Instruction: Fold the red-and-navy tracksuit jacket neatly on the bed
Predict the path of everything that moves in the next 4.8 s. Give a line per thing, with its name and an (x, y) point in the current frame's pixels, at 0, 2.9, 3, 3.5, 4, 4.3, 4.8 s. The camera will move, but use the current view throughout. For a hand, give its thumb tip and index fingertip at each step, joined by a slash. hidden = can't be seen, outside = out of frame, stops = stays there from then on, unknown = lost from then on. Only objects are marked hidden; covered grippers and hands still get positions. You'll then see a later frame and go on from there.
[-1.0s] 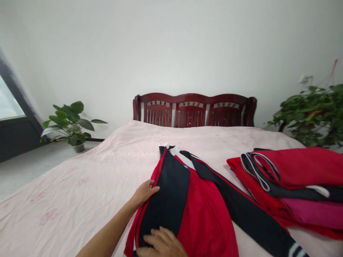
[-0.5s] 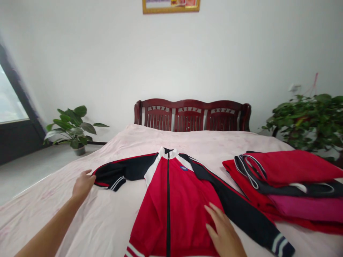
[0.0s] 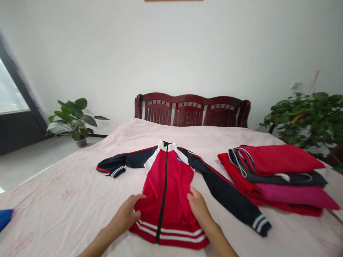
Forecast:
red-and-navy tracksuit jacket: (167, 191) (157, 194) (156, 193) (157, 193) (163, 185) (169, 186) (170, 190)
left hand: (139, 213)/(146, 195) (95, 183)/(94, 179) (104, 184)/(107, 173) (126, 178)/(125, 178) (128, 146)/(126, 144) (137, 159)/(137, 156) (126, 208)/(124, 199)

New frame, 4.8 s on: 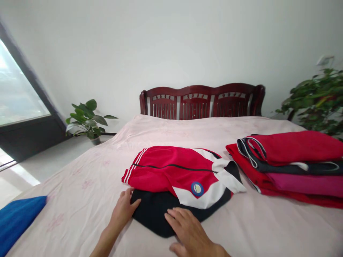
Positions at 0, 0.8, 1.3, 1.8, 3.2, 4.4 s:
red-and-navy tracksuit jacket: (177, 180) (179, 173) (177, 169) (173, 177) (173, 182) (174, 180)
left hand: (137, 196)/(135, 189) (133, 179)/(132, 172) (134, 172)/(130, 175) (121, 177)/(118, 177) unknown
right hand: (172, 247)/(164, 218) (199, 148)/(195, 147) (202, 180)/(204, 172) (216, 193)/(214, 184) (227, 197)/(227, 189) (202, 154)/(205, 154)

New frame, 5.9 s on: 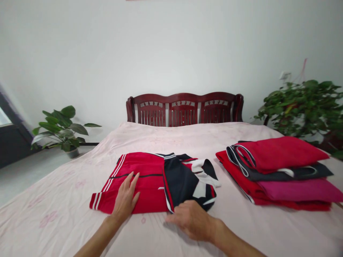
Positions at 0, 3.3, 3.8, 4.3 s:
left hand: (136, 191)/(139, 175) (74, 198)/(75, 193) (104, 181)/(101, 185) (111, 180)/(107, 181)
right hand: (178, 222)/(166, 218) (209, 194)/(202, 193) (196, 175)/(199, 180) (195, 181)/(193, 180)

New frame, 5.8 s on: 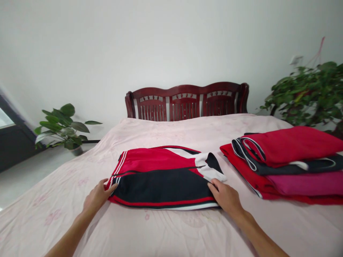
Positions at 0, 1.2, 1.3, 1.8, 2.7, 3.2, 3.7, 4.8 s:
red-and-navy tracksuit jacket: (163, 180) (161, 201) (160, 202) (160, 198) (159, 193) (163, 193) (160, 195) (160, 199)
right hand: (210, 183)/(211, 187) (220, 199)/(220, 188) (202, 198)/(200, 185) (188, 195)/(187, 181) (180, 148)/(178, 149) (181, 156)/(177, 156) (182, 177)/(182, 175) (187, 161)/(193, 167)

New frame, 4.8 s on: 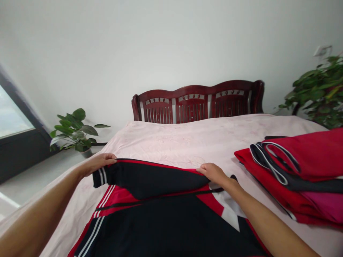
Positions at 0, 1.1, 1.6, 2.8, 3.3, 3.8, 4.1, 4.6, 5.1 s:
right hand: (196, 169)/(204, 176) (196, 158)/(196, 159) (196, 161)/(197, 162) (210, 176)/(205, 175) (193, 152)/(193, 156) (186, 174)/(185, 172) (196, 178)/(196, 178) (203, 180)/(205, 179) (201, 172)/(205, 175)

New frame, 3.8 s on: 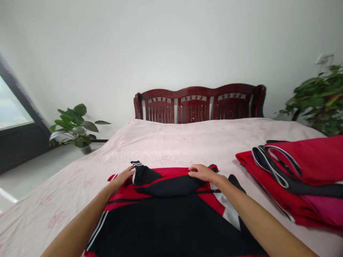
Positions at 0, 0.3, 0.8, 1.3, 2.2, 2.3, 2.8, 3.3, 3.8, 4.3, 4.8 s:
left hand: (138, 170)/(140, 165) (136, 177)/(135, 159) (137, 172)/(142, 163) (131, 161)/(132, 164) (123, 170)/(119, 170) (123, 170)/(118, 171) (121, 171)/(118, 170) (119, 177)/(116, 176) (120, 180)/(121, 174) (139, 191)/(138, 178) (134, 195)/(136, 185)
right hand: (189, 173)/(187, 172) (198, 178)/(198, 178) (205, 180)/(207, 179) (204, 172)/(207, 175) (194, 176)/(188, 175) (181, 189)/(175, 189) (183, 196)/(178, 197) (214, 171)/(212, 166) (239, 204)/(233, 194) (242, 202)/(243, 205) (205, 205)/(204, 190)

